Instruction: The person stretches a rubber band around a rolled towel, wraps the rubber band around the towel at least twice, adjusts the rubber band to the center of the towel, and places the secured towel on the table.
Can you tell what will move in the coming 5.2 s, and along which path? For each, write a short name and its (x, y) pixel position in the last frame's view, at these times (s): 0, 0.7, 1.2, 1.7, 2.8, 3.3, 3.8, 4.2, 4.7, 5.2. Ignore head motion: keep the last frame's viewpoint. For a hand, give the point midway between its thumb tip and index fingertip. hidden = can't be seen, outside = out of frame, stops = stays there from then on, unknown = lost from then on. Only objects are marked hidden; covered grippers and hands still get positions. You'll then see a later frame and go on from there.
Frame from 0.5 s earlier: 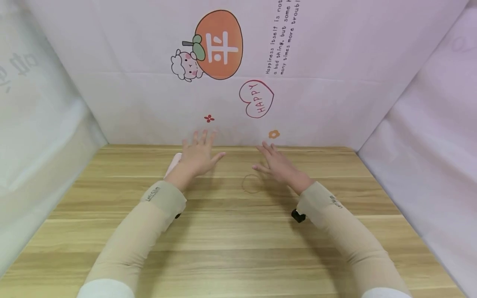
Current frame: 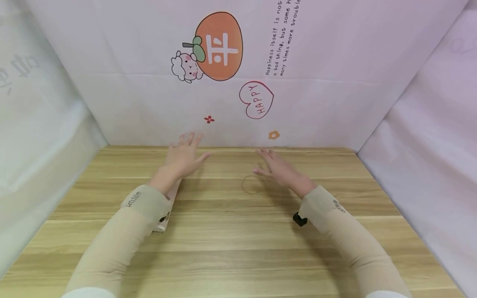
rolled pink floral towel: (170, 194) (170, 194) (170, 194) (170, 194) (170, 184) (171, 184) (172, 185) (170, 183) (170, 175) (180, 169)
thin tan rubber band: (251, 185) (251, 185) (251, 185) (251, 185) (251, 185) (251, 185) (251, 183) (250, 176) (250, 171) (253, 169)
left hand: (210, 143) (191, 147) (181, 156) (173, 170) (177, 181) (178, 180) (178, 179) (178, 176) (181, 172) (190, 169)
right hand: (260, 160) (259, 166) (257, 171) (259, 173) (261, 178) (261, 176) (261, 173) (257, 167) (256, 164) (257, 161)

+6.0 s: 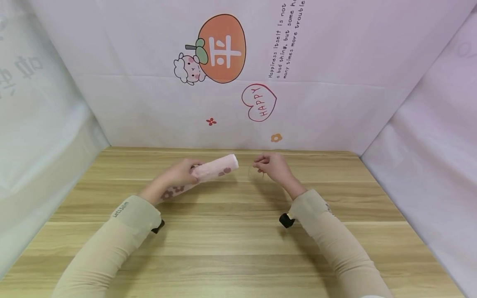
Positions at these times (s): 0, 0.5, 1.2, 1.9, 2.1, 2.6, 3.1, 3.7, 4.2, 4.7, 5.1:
rolled pink floral towel: (195, 176) (203, 177) (208, 181) (210, 181) (210, 179) (209, 178) stops
thin tan rubber band: (255, 171) (253, 169) (249, 168) (245, 170) (243, 169) (239, 168) (236, 163) (236, 159) (232, 164) stops
left hand: (205, 173) (213, 175) (219, 178) (221, 177) (221, 175) (221, 173) (219, 171) (219, 168) (221, 171) (226, 168) (225, 168)
right hand: (258, 164) (256, 159) (249, 158) (245, 161) (243, 162) (241, 162) (242, 167) (242, 169) (240, 169) (238, 172) (239, 173)

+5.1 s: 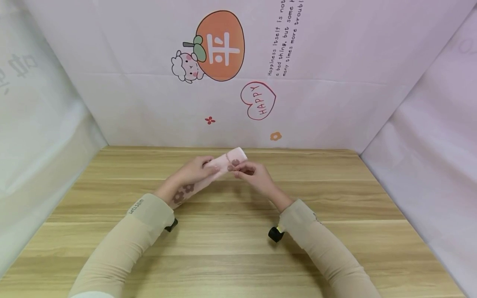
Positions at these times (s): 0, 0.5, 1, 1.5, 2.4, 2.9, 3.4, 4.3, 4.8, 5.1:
rolled pink floral towel: (207, 175) (206, 175) (207, 176) (203, 174) (196, 166) (194, 165) (193, 165) (206, 165) (210, 169) (210, 167)
thin tan rubber band: (229, 161) (229, 162) (228, 163) (226, 161) (226, 155) (228, 155) (230, 155) (235, 149) stops
left hand: (224, 167) (224, 164) (228, 164) (223, 157) (211, 146) (208, 144) (208, 144) (220, 142) (224, 146) (223, 145)
right hand: (238, 172) (239, 173) (236, 175) (241, 174) (253, 172) (258, 175) (263, 178) (266, 158) (274, 147) (264, 143)

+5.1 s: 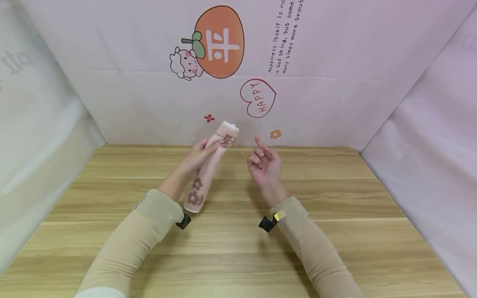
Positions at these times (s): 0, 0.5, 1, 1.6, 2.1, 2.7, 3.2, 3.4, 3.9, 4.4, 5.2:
rolled pink floral towel: (209, 166) (213, 167) (213, 170) (211, 172) (205, 172) (207, 173) (207, 172) (207, 172) (209, 170) (205, 168) (199, 165)
thin tan rubber band: (236, 147) (240, 149) (240, 153) (236, 158) (237, 165) (237, 168) (237, 165) (237, 165) (233, 160) (229, 154) (224, 152)
left hand: (223, 143) (232, 149) (235, 155) (233, 157) (233, 168) (236, 169) (234, 166) (233, 165) (230, 158) (223, 151) (213, 146)
right hand: (264, 141) (266, 145) (266, 139) (254, 145) (246, 156) (240, 164) (241, 159) (242, 157) (245, 154) (241, 163) (243, 169)

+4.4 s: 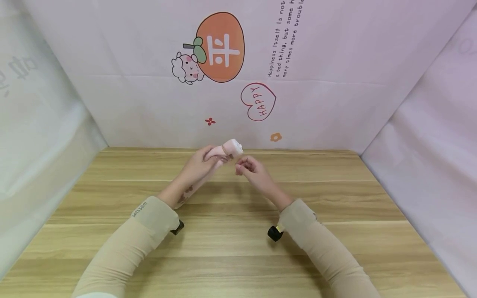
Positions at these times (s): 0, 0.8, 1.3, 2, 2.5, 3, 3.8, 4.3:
thin tan rubber band: (230, 156) (225, 155) (227, 155) (227, 157) (228, 156) (227, 152) (230, 145) (233, 144)
left hand: (223, 153) (214, 149) (214, 148) (213, 149) (214, 149) (216, 148) (221, 144) (224, 143)
right hand: (241, 166) (244, 171) (247, 172) (251, 174) (251, 174) (254, 167) (266, 155) (266, 147)

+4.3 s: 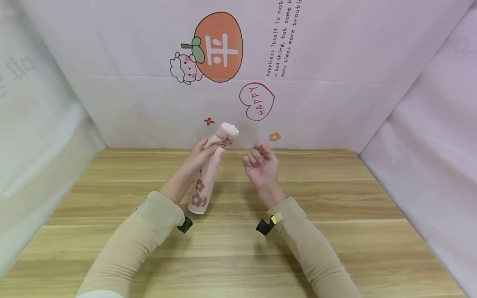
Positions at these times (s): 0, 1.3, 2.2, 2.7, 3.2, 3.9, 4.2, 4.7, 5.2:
thin tan rubber band: (232, 144) (236, 146) (239, 143) (238, 152) (236, 161) stops
left hand: (223, 143) (234, 148) (236, 146) (236, 156) (235, 165) stops
right hand: (265, 147) (259, 140) (258, 134) (249, 144) (243, 158) (241, 160) (242, 159) stops

